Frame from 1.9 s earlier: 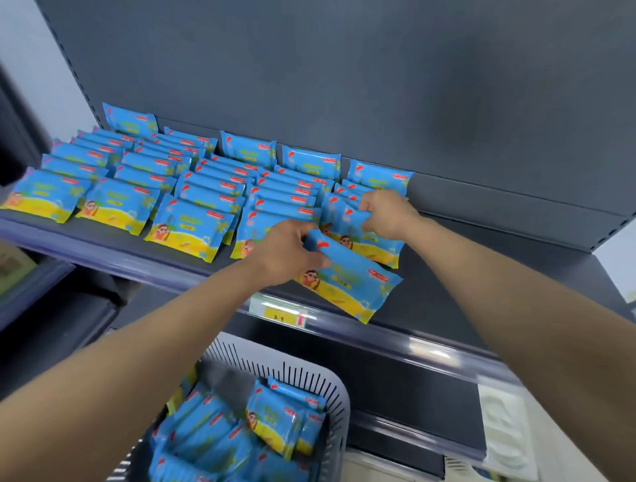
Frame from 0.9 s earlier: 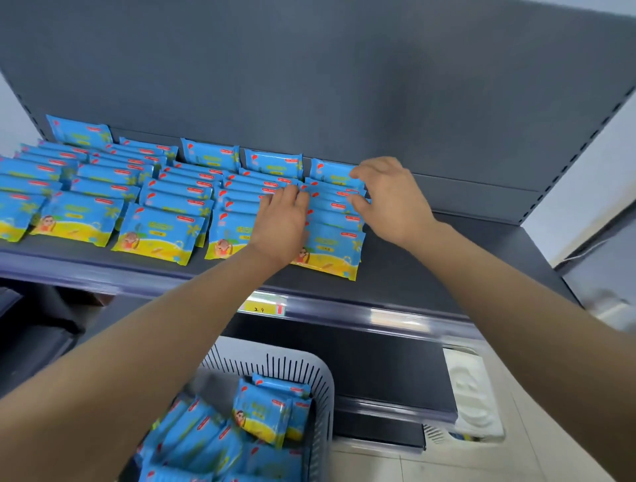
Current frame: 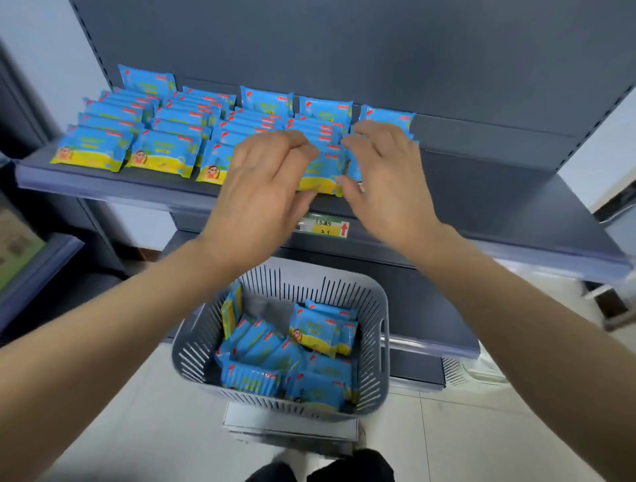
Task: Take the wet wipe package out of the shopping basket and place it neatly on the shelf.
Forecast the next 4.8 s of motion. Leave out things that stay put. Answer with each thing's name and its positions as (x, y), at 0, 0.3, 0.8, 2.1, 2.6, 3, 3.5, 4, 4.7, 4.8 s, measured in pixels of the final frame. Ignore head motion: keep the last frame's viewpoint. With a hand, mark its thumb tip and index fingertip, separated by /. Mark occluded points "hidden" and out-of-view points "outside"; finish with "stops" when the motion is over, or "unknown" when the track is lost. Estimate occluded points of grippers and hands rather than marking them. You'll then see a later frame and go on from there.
blue and yellow wet wipe pack: (250, 379) (250, 379) (250, 379) (410, 208) (466, 177) (456, 167) (446, 140) (447, 140) (435, 165) (435, 165)
blue and yellow wet wipe pack: (315, 330) (315, 330) (308, 328) (441, 150) (471, 133) (444, 136) (441, 151) stops
left hand: (305, 190)/(305, 151) (263, 299)/(271, 274) (251, 362)/(259, 343) (390, 199)/(388, 191) (456, 166)/(458, 162) (448, 155)/(446, 149) (434, 127)/(435, 119) (427, 126)/(430, 106) (454, 102)/(454, 85) (456, 89)/(458, 68)
right hand: (346, 177)/(349, 143) (309, 280)/(305, 260) (323, 333)/(318, 312) (463, 150)/(456, 137) (486, 129)/(482, 119) (458, 133)/(453, 124) (483, 106)/(470, 105) (480, 105)/(477, 95) (490, 86)/(492, 70) (490, 76)/(494, 57)

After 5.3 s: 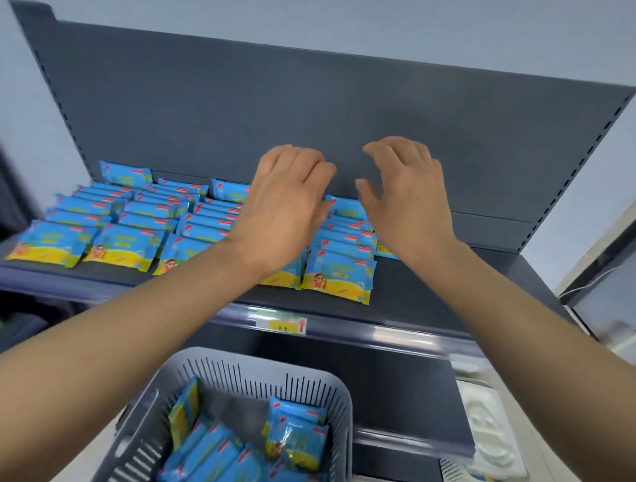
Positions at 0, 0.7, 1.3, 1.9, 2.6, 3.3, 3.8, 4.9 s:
blue and yellow wet wipe pack: (241, 469) (241, 469) (241, 469) outside (315, 334) (427, 282) (418, 268) (414, 270)
blue and yellow wet wipe pack: (296, 440) (296, 440) (285, 431) (290, 417) (385, 274) (427, 259) (428, 257) (439, 265)
left hand: (318, 204)/(319, 176) (206, 424)/(216, 399) (224, 462)/(230, 433) outside/(234, 467) (314, 326)/(301, 322) (416, 273)/(417, 273) (416, 261)/(414, 248) (411, 263)/(413, 248)
right hand: (366, 182)/(369, 152) (263, 405)/(263, 387) (289, 455)/(300, 421) (304, 426)/(303, 402) (397, 269)/(384, 253) (440, 254)/(429, 242) (432, 251)/(420, 245) (411, 260)/(399, 229)

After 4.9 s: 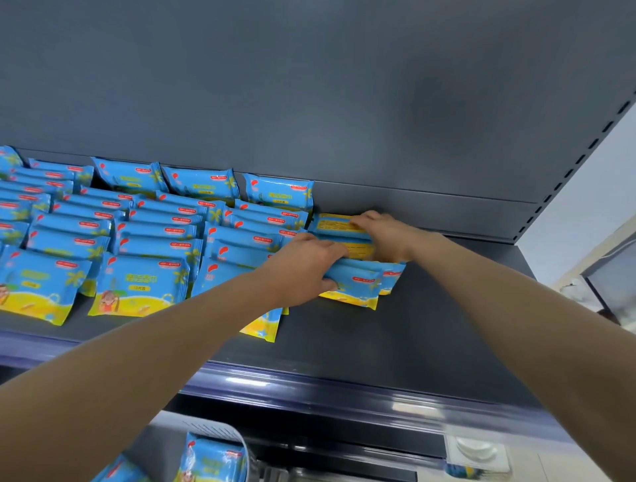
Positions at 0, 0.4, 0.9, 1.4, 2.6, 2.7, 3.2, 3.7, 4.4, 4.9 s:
blue and yellow wet wipe pack: (348, 244) (343, 212) (354, 196) stops
blue and yellow wet wipe pack: (338, 224) (348, 192) (356, 189) stops
blue and yellow wet wipe pack: (352, 283) (352, 274) (356, 236) (349, 256) (327, 260) stops
blue and yellow wet wipe pack: (390, 274) (388, 264) (371, 218) stops
blue and yellow wet wipe pack: outside outside outside outside outside outside outside outside (66, 480) (282, 363)
blue and yellow wet wipe pack: (212, 461) (212, 461) (212, 461) (212, 461) (212, 461) (212, 461) (203, 461) (209, 470) (220, 358) (365, 276)
left hand: (342, 279)/(348, 254) (342, 268)/(348, 243) (349, 222)/(347, 193) (338, 221)/(341, 188) outside/(10, 440) outside/(42, 455) outside/(105, 464) outside (87, 446)/(83, 436) (277, 354)/(273, 339)
right hand: (361, 260)/(349, 216) (363, 208)/(366, 195) (389, 183)/(385, 180) (384, 193)/(379, 183) (64, 453)/(80, 422) (105, 464)/(119, 439) outside/(213, 439) outside/(214, 470) (209, 366)/(208, 347) (369, 290)/(371, 260)

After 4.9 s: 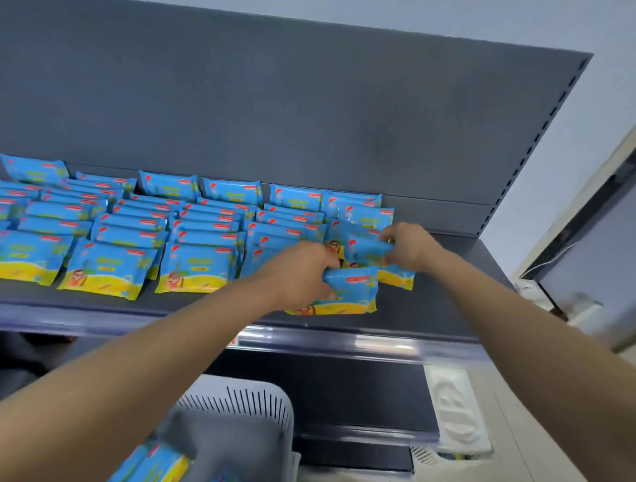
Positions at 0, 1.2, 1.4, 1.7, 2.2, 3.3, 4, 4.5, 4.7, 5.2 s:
blue and yellow wet wipe pack: (343, 291) (371, 249) (368, 238) (367, 237) (351, 238) stops
blue and yellow wet wipe pack: (376, 255) (370, 228) (387, 234) stops
blue and yellow wet wipe pack: hidden hidden hidden hidden hidden hidden (96, 444) (119, 423) (151, 451) (167, 445)
blue and yellow wet wipe pack: (162, 465) (162, 465) (162, 465) (162, 465) (162, 465) (162, 465) outside (186, 425) (196, 408) (201, 392)
left hand: (334, 291)/(329, 284) (362, 239)/(361, 233) (354, 228)/(357, 210) (350, 227)/(355, 200) (304, 202)/(303, 173) (87, 447)/(92, 417) (68, 455)/(85, 435) (98, 444)/(119, 416) (116, 448)/(152, 414) (141, 466)/(158, 418)
right hand: (382, 260)/(381, 241) (375, 220)/(368, 207) (388, 204)/(377, 197) (391, 200)/(382, 192) (341, 187)/(340, 164) (160, 441)/(162, 415) (167, 476)/(151, 436) (201, 413)/(200, 410) (209, 403)/(208, 395) (210, 397)/(214, 389)

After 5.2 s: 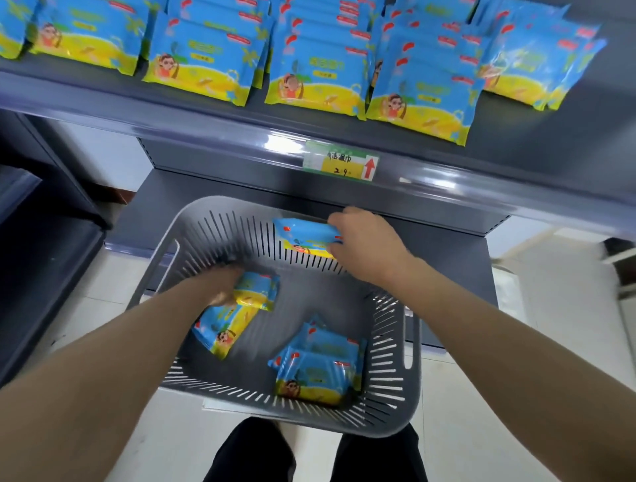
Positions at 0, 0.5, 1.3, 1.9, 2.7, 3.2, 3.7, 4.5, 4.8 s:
blue and yellow wet wipe pack: (254, 290) (252, 302) (558, 139) (549, 114) (543, 89) (520, 112) stops
blue and yellow wet wipe pack: (307, 238) (296, 233) (571, 53) (522, 78) (535, 63) stops
blue and yellow wet wipe pack: (224, 327) (224, 327) (224, 327) (224, 327) (224, 327) (224, 327) (224, 327) (236, 323) (236, 327)
blue and yellow wet wipe pack: (313, 377) (313, 377) (313, 377) (313, 377) (313, 377) (313, 377) (313, 377) (314, 374) (303, 297)
left hand: (236, 301)/(244, 265) (237, 305)/(234, 287) (544, 120)/(549, 98) (542, 90)/(542, 76) (532, 55)/(548, 9) outside (343, 133)/(347, 58) (219, 343)/(218, 310) (229, 334)/(216, 320)
right hand: (332, 238)/(333, 231) (319, 237)/(321, 225) (634, 56)/(634, 18) (568, 69)/(558, 55) outside outside (392, 106)/(390, 64) (320, 384)/(323, 370) (312, 302)/(310, 286)

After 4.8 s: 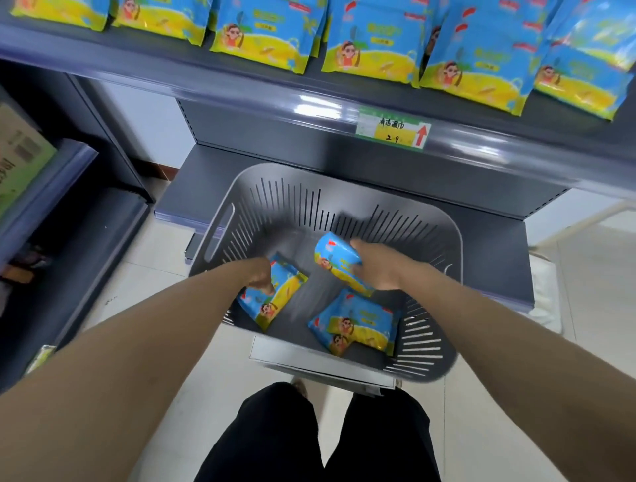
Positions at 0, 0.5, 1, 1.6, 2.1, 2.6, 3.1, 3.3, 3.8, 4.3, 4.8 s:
blue and yellow wet wipe pack: (273, 293) (291, 297) (400, 191) (591, 98) (585, 88) (589, 85) (577, 107) stops
blue and yellow wet wipe pack: (343, 263) (350, 236) (528, 91) (607, 76) (607, 47) (602, 55) stops
left hand: (274, 294)/(261, 281) (291, 298)/(282, 286) (418, 176)/(419, 165) (624, 74)/(625, 59) (611, 71)/(605, 59) (592, 74)/(598, 31) outside outside unknown
right hand: (353, 266)/(351, 253) (374, 243)/(364, 223) (576, 96)/(561, 55) (635, 75)/(625, 49) (634, 44)/(633, 26) outside outside outside outside (370, 278)/(371, 262) (365, 332)/(363, 308)

